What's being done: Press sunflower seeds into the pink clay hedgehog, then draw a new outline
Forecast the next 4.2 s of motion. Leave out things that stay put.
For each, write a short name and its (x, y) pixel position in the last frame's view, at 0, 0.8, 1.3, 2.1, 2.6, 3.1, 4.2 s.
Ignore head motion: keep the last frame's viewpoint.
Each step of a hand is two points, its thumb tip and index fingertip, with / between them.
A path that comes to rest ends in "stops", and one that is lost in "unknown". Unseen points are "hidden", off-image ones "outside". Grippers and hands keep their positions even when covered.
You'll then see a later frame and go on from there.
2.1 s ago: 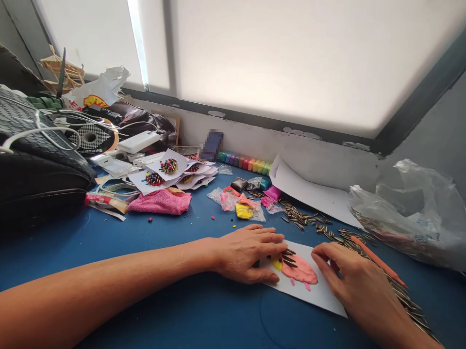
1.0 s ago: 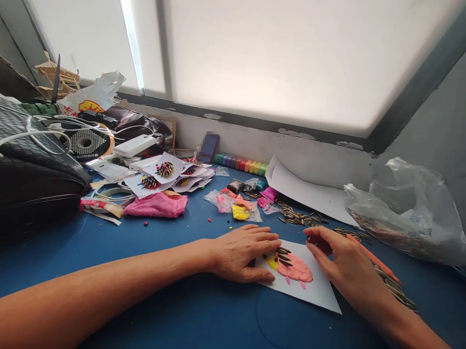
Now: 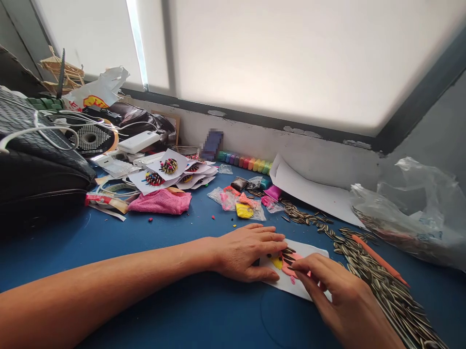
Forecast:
right hand: (301, 269)/(291, 274) (304, 266)/(294, 264) (297, 267)/(290, 268) (291, 267)/(290, 277) (309, 262)/(305, 267) (316, 232)/(310, 233) (320, 238)/(319, 244)

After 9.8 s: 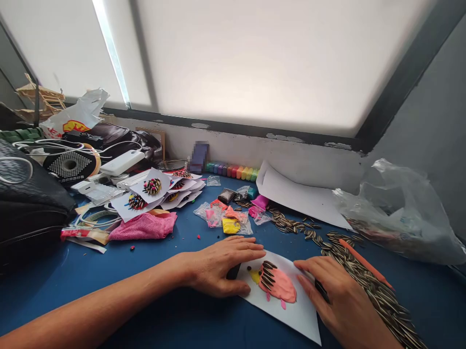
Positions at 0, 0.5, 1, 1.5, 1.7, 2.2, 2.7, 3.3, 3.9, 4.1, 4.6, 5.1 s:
striped sunflower seed: hidden hidden hidden (314, 266) (296, 269) (284, 265) (278, 266) (286, 261) (285, 258) (284, 261) (279, 262) (278, 265)
left hand: (249, 295)/(269, 256) (255, 307)/(269, 257) (256, 308)/(270, 257) (267, 310)/(278, 252) (272, 314)/(280, 253) (266, 319)/(282, 255) (265, 321)/(283, 256) (266, 321)/(282, 256) (264, 319)/(280, 255) (265, 318)/(280, 256) (263, 323)/(278, 259) (262, 321)/(277, 261)
right hand: (298, 273)/(291, 269) (333, 266)/(328, 272) (325, 270)/(328, 282) (316, 264)/(315, 274) (299, 271)/(294, 276) (291, 268)/(282, 268) (288, 267)/(279, 268) (295, 261)/(285, 259) (290, 258)/(286, 267) (292, 263)/(286, 270) (287, 265)/(277, 266) (285, 266)/(276, 272)

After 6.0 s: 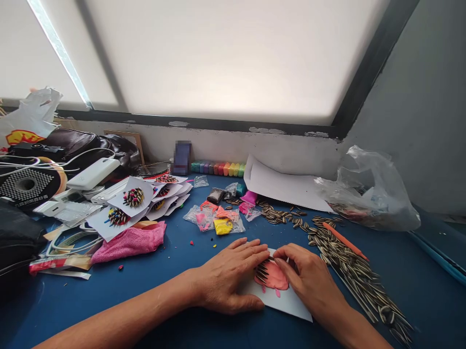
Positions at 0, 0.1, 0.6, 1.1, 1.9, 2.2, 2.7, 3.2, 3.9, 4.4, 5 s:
striped sunflower seed: (272, 258) (270, 258) (269, 260) (269, 259) (267, 257) (267, 258) (262, 258) (262, 258) (262, 258) (262, 258) hidden
striped sunflower seed: hidden hidden hidden hidden hidden hidden hidden hidden (284, 231) (274, 250) (268, 254)
left hand: (261, 312)/(273, 255) (261, 311)/(273, 255) (262, 313)/(274, 256) (262, 312)/(273, 255) (263, 313)/(272, 255) (262, 314)/(273, 256) (262, 313)/(270, 252) (263, 309)/(268, 248) (259, 299)/(267, 245) stops
right hand: (278, 257)/(272, 264) (277, 258)/(272, 265) (275, 258)/(271, 267) (275, 257)/(272, 268) (274, 255)/(277, 269) (272, 254)/(275, 269) (283, 249)/(282, 261) (292, 224)/(284, 223) (286, 233)/(282, 236) (278, 250)/(273, 255) (275, 254)/(269, 260)

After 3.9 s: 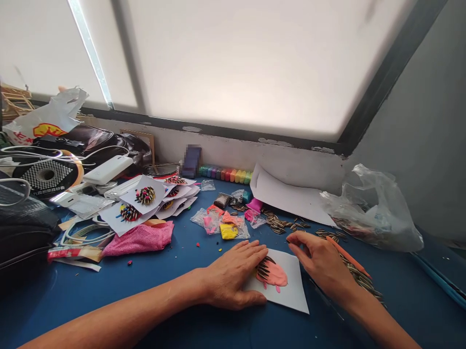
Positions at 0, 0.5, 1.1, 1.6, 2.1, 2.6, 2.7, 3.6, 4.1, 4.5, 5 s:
striped sunflower seed: (288, 241) (279, 259) (272, 263) (269, 260) stops
right hand: (291, 243)/(286, 246) (283, 259)/(277, 264) (279, 263)/(273, 268) (277, 261)/(271, 266) (274, 260)/(272, 270) (282, 260)/(271, 259) (283, 261)/(269, 258) (282, 264)/(265, 263) (282, 266)/(264, 263) (282, 265)/(265, 261) (288, 233)/(283, 235)

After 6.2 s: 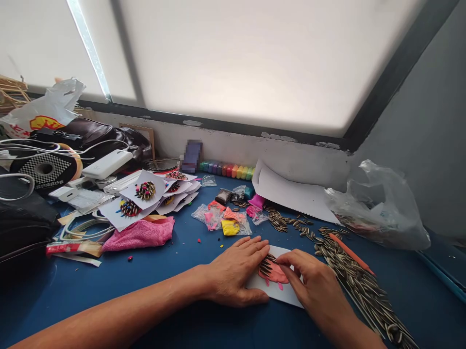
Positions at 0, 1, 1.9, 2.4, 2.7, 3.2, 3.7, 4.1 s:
striped sunflower seed: hidden hidden hidden hidden hidden (280, 226) (299, 234) (284, 265)
right hand: (282, 262)/(274, 266) (276, 259)/(271, 265) (299, 249)/(292, 252) (305, 245)/(301, 243) (294, 229)/(288, 230) (285, 227)/(279, 225) (300, 233)/(296, 239) (288, 263)/(284, 272)

